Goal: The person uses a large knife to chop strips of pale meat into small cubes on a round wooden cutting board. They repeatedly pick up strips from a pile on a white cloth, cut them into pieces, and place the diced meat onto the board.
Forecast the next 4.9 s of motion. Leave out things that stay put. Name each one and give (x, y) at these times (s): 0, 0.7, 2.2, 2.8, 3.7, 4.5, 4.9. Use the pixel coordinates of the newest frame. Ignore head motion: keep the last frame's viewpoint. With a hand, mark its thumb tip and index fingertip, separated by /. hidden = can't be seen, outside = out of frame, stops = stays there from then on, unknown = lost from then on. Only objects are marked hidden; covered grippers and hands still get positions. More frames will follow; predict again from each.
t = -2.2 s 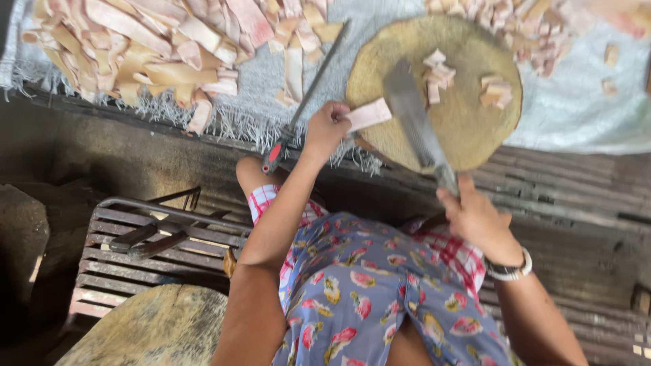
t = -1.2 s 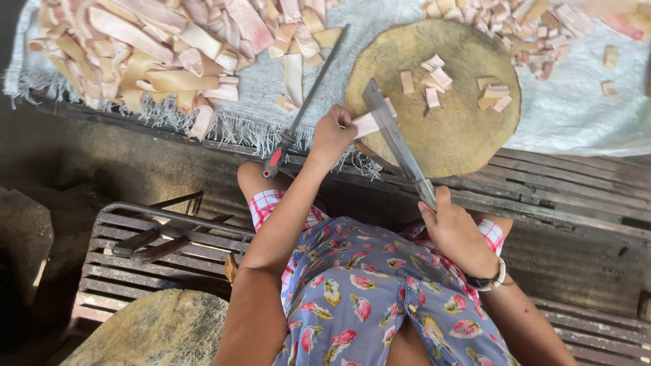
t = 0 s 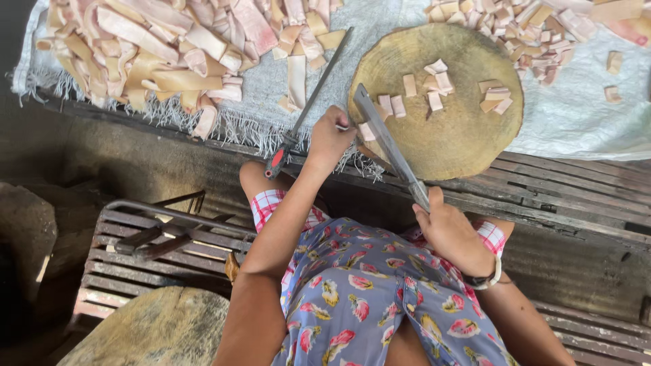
large steel cleaver: (391, 147) (386, 124) (422, 108) (403, 136) (398, 142) (404, 125) (390, 139)
whitish meat strip: (297, 80) (295, 74) (361, 120) (353, 126) (366, 124) stops
left hand: (352, 127)/(343, 121) (301, 98)/(282, 93) (346, 130)/(341, 116) (338, 134)/(335, 120) (358, 131)/(352, 120) (357, 129)/(354, 117) (354, 129)/(346, 118)
right hand: (412, 204)/(429, 192) (417, 185)/(429, 171) (441, 193)/(457, 175) (429, 195)/(443, 182) (421, 197)/(437, 185) (428, 192)/(443, 177) (415, 197)/(431, 184)

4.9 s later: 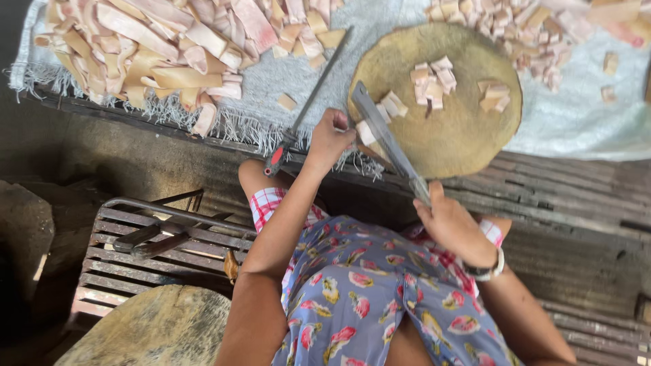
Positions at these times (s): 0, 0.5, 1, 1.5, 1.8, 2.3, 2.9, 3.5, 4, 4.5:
large steel cleaver: (390, 142) (414, 109) (347, 23) outside outside (368, 27) (391, 132) (404, 134) stops
whitish meat strip: (365, 132) (369, 120) (370, 106) (370, 106) (370, 106) (370, 106) hidden hidden hidden hidden
handful of pale meat strips: hidden hidden hidden hidden hidden (303, 23) (322, 116) (313, 126) (315, 139) (325, 118)
small pale meat piece: hidden hidden hidden hidden hidden hidden (333, 165) (338, 165) (313, 120) hidden
left hand: (353, 132)/(345, 122) (363, 115)/(362, 106) (291, 36)/(275, 23) (306, 12)/outside (291, 0)/outside (298, 53)/(288, 31) (320, 137)/(312, 110) (333, 175)/(329, 164) (307, 116)/(305, 112) (324, 108)/(316, 89)
right hand: (414, 201)/(430, 188) (431, 184)/(442, 176) (372, 88)/(385, 77) (352, 54)/(366, 43) (355, 43)/(369, 33) (392, 105)/(401, 101) (413, 198)/(419, 192) (421, 204)/(428, 197) (419, 211)/(425, 201) (419, 212)/(432, 183)

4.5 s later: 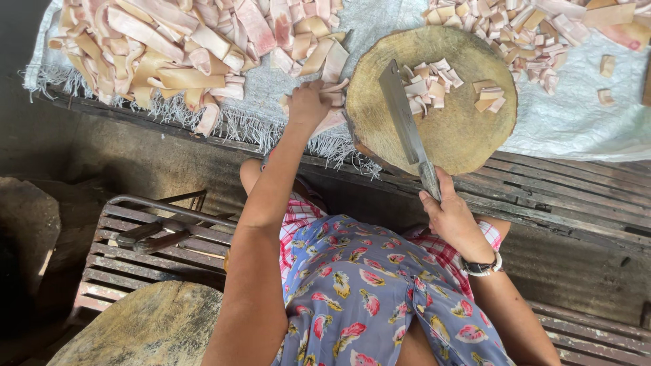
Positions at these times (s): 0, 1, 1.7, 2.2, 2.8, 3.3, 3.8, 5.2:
large steel cleaver: (407, 124) (417, 123) (430, 112) (432, 117) (408, 129) (417, 143) (431, 120) (395, 149)
pale pink meat strip: hidden (382, 122) (372, 126) (375, 127) (374, 130) (375, 134) (381, 131) (370, 131)
left hand: (330, 96)/(322, 78) (370, 147)/(369, 121) (350, 148)/(353, 134) (357, 147)/(359, 135) (358, 144)/(361, 135) (357, 147)/(357, 140) (364, 148)/(364, 141) (362, 142)/(357, 135)
right hand: (421, 195)/(436, 168) (429, 189)/(432, 189) (433, 205)/(446, 195) (441, 214)/(450, 204) (427, 215)/(439, 202) (434, 215)/(439, 215) (439, 218)/(454, 203) (420, 217)/(430, 205)

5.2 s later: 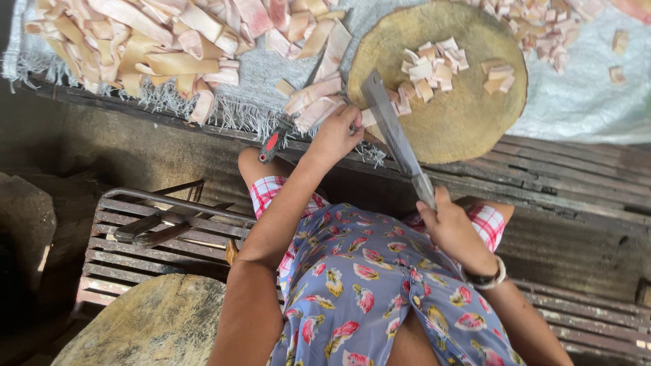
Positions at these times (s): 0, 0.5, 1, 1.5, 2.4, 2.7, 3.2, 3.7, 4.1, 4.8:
large steel cleaver: (395, 137) (396, 134) (420, 113) (420, 114) (419, 112) (415, 117) (408, 130) (407, 112) (408, 111) (421, 109)
pale pink meat strip: hidden hidden (312, 96) (366, 112) (373, 116) (366, 119) (352, 123) (367, 116) (369, 113) (375, 110)
left hand: (361, 129)/(355, 123) (311, 106)/(306, 89) (312, 102)/(305, 99) (357, 107)/(360, 100) (357, 121)/(353, 114) (358, 118)/(353, 109) (344, 125)/(341, 111) (354, 116)/(343, 112) (363, 116)/(351, 112) (368, 109)/(364, 103)
right hand: (420, 207)/(429, 194) (424, 208)/(431, 193) (435, 189)/(445, 177) (434, 193)/(440, 183) (428, 202)/(442, 191) (435, 202)/(444, 192) (430, 200)/(440, 193) (422, 203)/(437, 188) (434, 201)/(444, 187) (439, 195)/(450, 182)

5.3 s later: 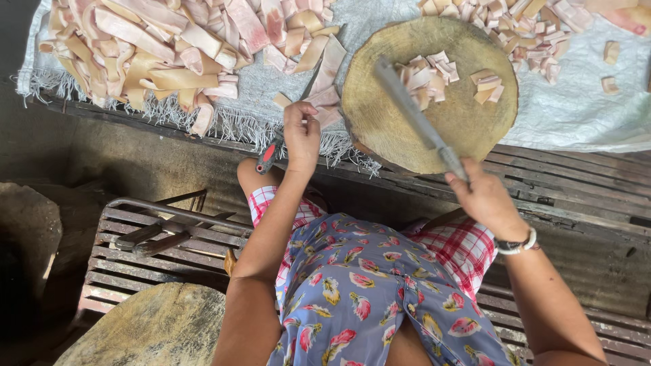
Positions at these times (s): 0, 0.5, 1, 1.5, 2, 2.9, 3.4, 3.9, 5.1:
large steel cleaver: (419, 117) (473, 66) (406, 116) (409, 115) (415, 115) (415, 116) (427, 114) (432, 108) (406, 154)
wide pale meat strip: hidden (322, 111) (307, 105) (285, 67) (385, 86) hidden hidden hidden hidden
pale pink meat strip: hidden hidden hidden hidden hidden (308, 46) (379, 95) (374, 125) (375, 129)
left hand: (312, 120)/(313, 111) (318, 123)/(313, 107) (301, 95)/(301, 97) (277, 60)/(275, 64) (380, 77)/(382, 74) (313, 56)/(306, 48) (374, 126)/(375, 97) (352, 143)/(359, 132) (365, 147)/(356, 140)
right hand: (448, 178)/(458, 164) (477, 142)/(490, 133) (425, 184)/(433, 169) (426, 187)/(437, 169) (429, 186)/(435, 176) (424, 187)/(435, 174) (436, 190)/(439, 186) (443, 207)/(456, 188) (429, 223)/(445, 205)

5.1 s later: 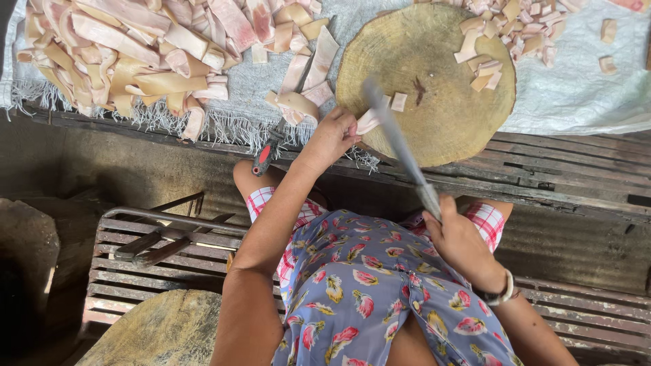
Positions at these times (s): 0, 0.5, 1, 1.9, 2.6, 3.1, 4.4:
large steel cleaver: (400, 145) (408, 129) (418, 112) (392, 144) (405, 130) (404, 132) (427, 122)
pale pink meat strip: (367, 122) (375, 114) (365, 114) (359, 121) (353, 115) hidden hidden
short pale meat strip: hidden hidden hidden hidden hidden (326, 120) (371, 110)
left hand: (358, 140)/(349, 133) (373, 130)/(363, 121) (344, 131)/(332, 107) (343, 132)/(333, 121) (341, 121)/(335, 107) (327, 119)/(326, 109) (361, 109)/(359, 107)
right hand: (426, 214)/(442, 195) (434, 209)/(447, 192) (440, 204)/(451, 185) (422, 208)/(433, 194) (432, 207)/(441, 190) (430, 206)/(439, 191) (442, 204)/(449, 192)

